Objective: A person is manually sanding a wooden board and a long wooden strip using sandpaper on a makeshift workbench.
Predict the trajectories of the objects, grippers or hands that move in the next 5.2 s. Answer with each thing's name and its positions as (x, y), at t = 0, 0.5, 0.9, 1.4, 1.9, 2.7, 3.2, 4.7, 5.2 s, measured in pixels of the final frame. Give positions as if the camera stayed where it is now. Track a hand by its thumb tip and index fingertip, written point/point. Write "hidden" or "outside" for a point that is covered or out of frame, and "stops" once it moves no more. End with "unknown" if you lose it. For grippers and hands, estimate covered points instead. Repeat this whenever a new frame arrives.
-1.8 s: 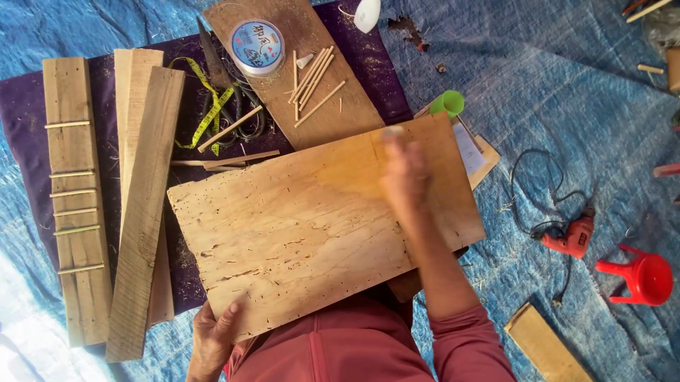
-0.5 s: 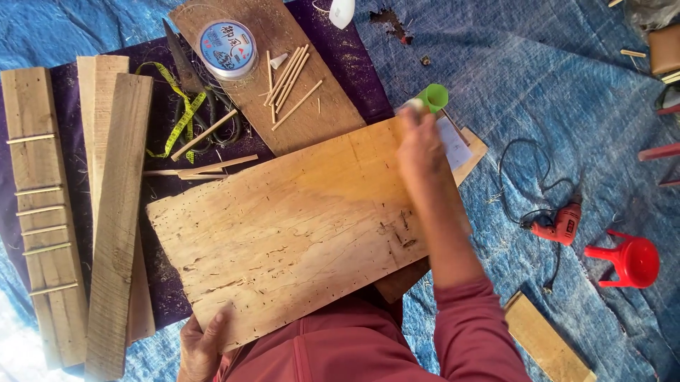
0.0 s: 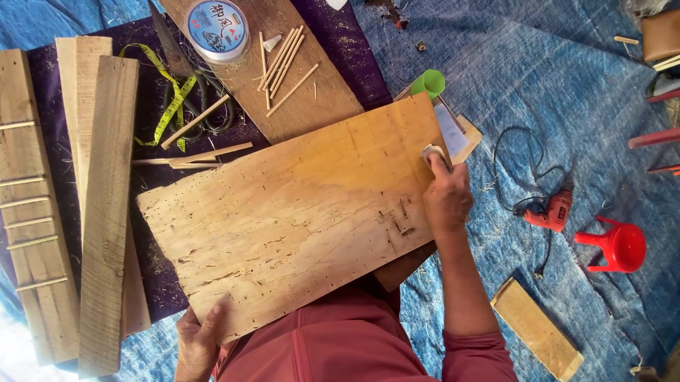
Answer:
wide worn light wooden board: (295, 216) (301, 215) (297, 212) (312, 206) (313, 216) (319, 215) (277, 207) (311, 206) (315, 213)
small piece of sandpaper: (433, 155) (398, 219) (366, 258) (257, 300) (313, 246) (329, 137) (306, 145) (267, 207) (211, 224)
left hand: (221, 308)/(224, 296) (219, 308)/(221, 293) (220, 306)/(222, 292) (185, 299)/(205, 305) (204, 295)/(227, 295) (210, 300)/(234, 295) (246, 366)/(269, 316) (252, 264)/(237, 235) (212, 234)/(191, 208)
right hand: (435, 178)/(422, 159) (404, 228)/(407, 219) (385, 260)/(368, 256) (265, 306)/(253, 310) (316, 252)/(319, 254) (339, 161)/(318, 147) (324, 172)/(297, 152) (287, 220)/(270, 214) (296, 248)/(280, 229)

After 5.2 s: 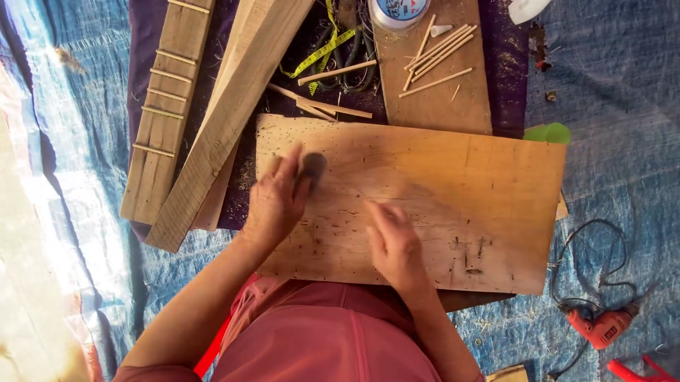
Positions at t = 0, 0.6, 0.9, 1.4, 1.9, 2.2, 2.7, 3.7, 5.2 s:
wide worn light wooden board: (404, 207) (405, 209) (405, 208) (408, 207) (413, 209) (398, 210) (387, 211) (380, 210) (369, 199)
small piece of sandpaper: (311, 170) (299, 156) (309, 151) (365, 182) (374, 172) (427, 139) (523, 153) (519, 208) (469, 283)
left hand: (306, 178)/(305, 147) (322, 178)/(286, 131) (311, 165)/(301, 168) (376, 182)/(391, 162) (384, 177)/(400, 150) (425, 157)/(446, 130) (539, 176)/(557, 154) (521, 231)/(550, 218) (454, 294)/(490, 291)
right hand: (369, 229)/(365, 204) (412, 229)/(402, 215) (413, 227)/(402, 215) (414, 226)/(404, 215) (422, 229)/(409, 215) (482, 252)/(484, 236) (478, 251)/(479, 236) (530, 270)/(555, 257) (559, 279)/(553, 255)

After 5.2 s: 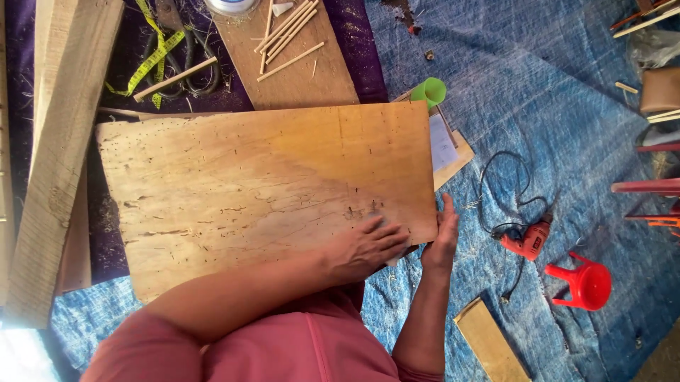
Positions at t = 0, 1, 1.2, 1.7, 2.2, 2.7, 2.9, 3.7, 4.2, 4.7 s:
wide worn light wooden board: (271, 196) (286, 186) (289, 182) (242, 164) (237, 166) (234, 165) (237, 167) (236, 167) (243, 168) (223, 169)
small piece of sandpaper: (385, 244) (139, 233) (141, 229) (40, 204) (104, 169) (263, 157) (88, 124) (223, 226) (154, 231) (338, 218)
left hand: (374, 258)/(404, 245) (137, 249)/(145, 240) (130, 245)/(132, 227) (28, 217)/(48, 201) (137, 180)/(127, 134) (279, 155)/(283, 139) (130, 116)/(122, 89) (249, 232)/(252, 207) (181, 244)/(180, 214) (344, 240)/(365, 213)
right hand: (454, 213)/(447, 193) (438, 184)/(436, 176) (437, 185)/(438, 177) (415, 185)/(403, 183) (374, 184)/(376, 162) (363, 183)/(367, 157) (363, 184)/(368, 159) (362, 184)/(367, 160) (363, 185)/(367, 161) (405, 192)/(414, 162)

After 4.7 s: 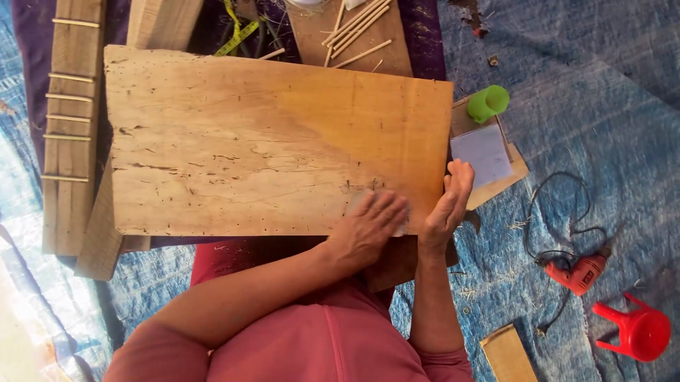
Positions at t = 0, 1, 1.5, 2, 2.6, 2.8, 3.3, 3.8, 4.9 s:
wide worn light wooden board: (276, 149) (262, 155) (275, 152) (291, 138) (293, 137) (290, 151) (283, 161) (272, 163) (264, 163)
small piece of sandpaper: (378, 212) (396, 209) (259, 227) (179, 158) (133, 44) (125, 65) (257, 90) (411, 102) (417, 118)
left hand: (381, 235)/(407, 211) (409, 237)/(435, 217) (259, 252)/(289, 221) (203, 175)/(199, 146) (183, 39)/(176, 20) (167, 60)/(167, 50) (285, 97)/(292, 62) (432, 122)/(446, 97) (440, 150)/(456, 129)
right hand: (454, 193)/(468, 164) (492, 211)/(499, 185) (487, 203)/(490, 181) (468, 195)/(479, 174) (422, 174)/(437, 148) (421, 180)/(434, 154) (419, 181)/(429, 155) (416, 181)/(425, 155) (453, 192)/(473, 166)

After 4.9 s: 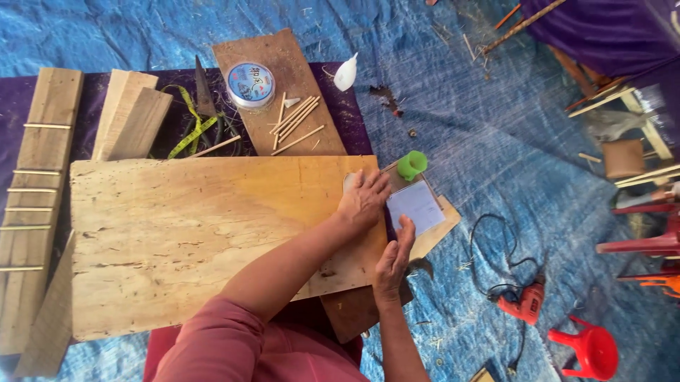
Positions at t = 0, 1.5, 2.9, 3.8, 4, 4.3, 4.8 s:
wide worn light wooden board: (228, 239) (242, 231) (235, 224) (244, 223) (237, 228) (237, 228) (238, 233)
small piece of sandpaper: (359, 185) (134, 254) (155, 221) (250, 294) (290, 294) (300, 306) (393, 270)
left hand: (382, 209)/(392, 191) (176, 255)/(167, 250) (182, 212)/(175, 196) (265, 312)/(274, 293) (284, 312)/(294, 293) (292, 322)/(299, 295) (137, 332)/(159, 301)
right hand: (397, 243)/(408, 219) (385, 240)/(392, 218) (368, 235)/(373, 213) (363, 236)/(364, 214) (357, 261)/(358, 234) (304, 308)/(298, 295) (395, 270)/(396, 261)

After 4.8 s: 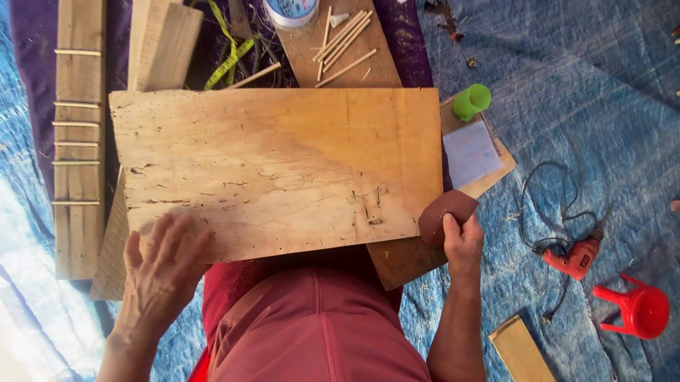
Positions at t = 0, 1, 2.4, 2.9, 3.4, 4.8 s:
wide worn light wooden board: (282, 170) (293, 184) (303, 141) (314, 144) (307, 148) (327, 130)
small piece of sandpaper: (446, 216) (500, 203) (317, 112) (276, 183) (389, 46) hidden
left hand: (192, 260)/(209, 233) (178, 322)/(131, 250) (175, 245)/(162, 218) (179, 257)/(164, 232) (180, 257)/(170, 230) (176, 254)/(158, 247)
right hand: (449, 217)/(450, 207) (506, 207)/(506, 183) (302, 115)/(304, 104) (270, 152)/(256, 143) (400, 11)/(378, 33) (115, 233)/(117, 242)

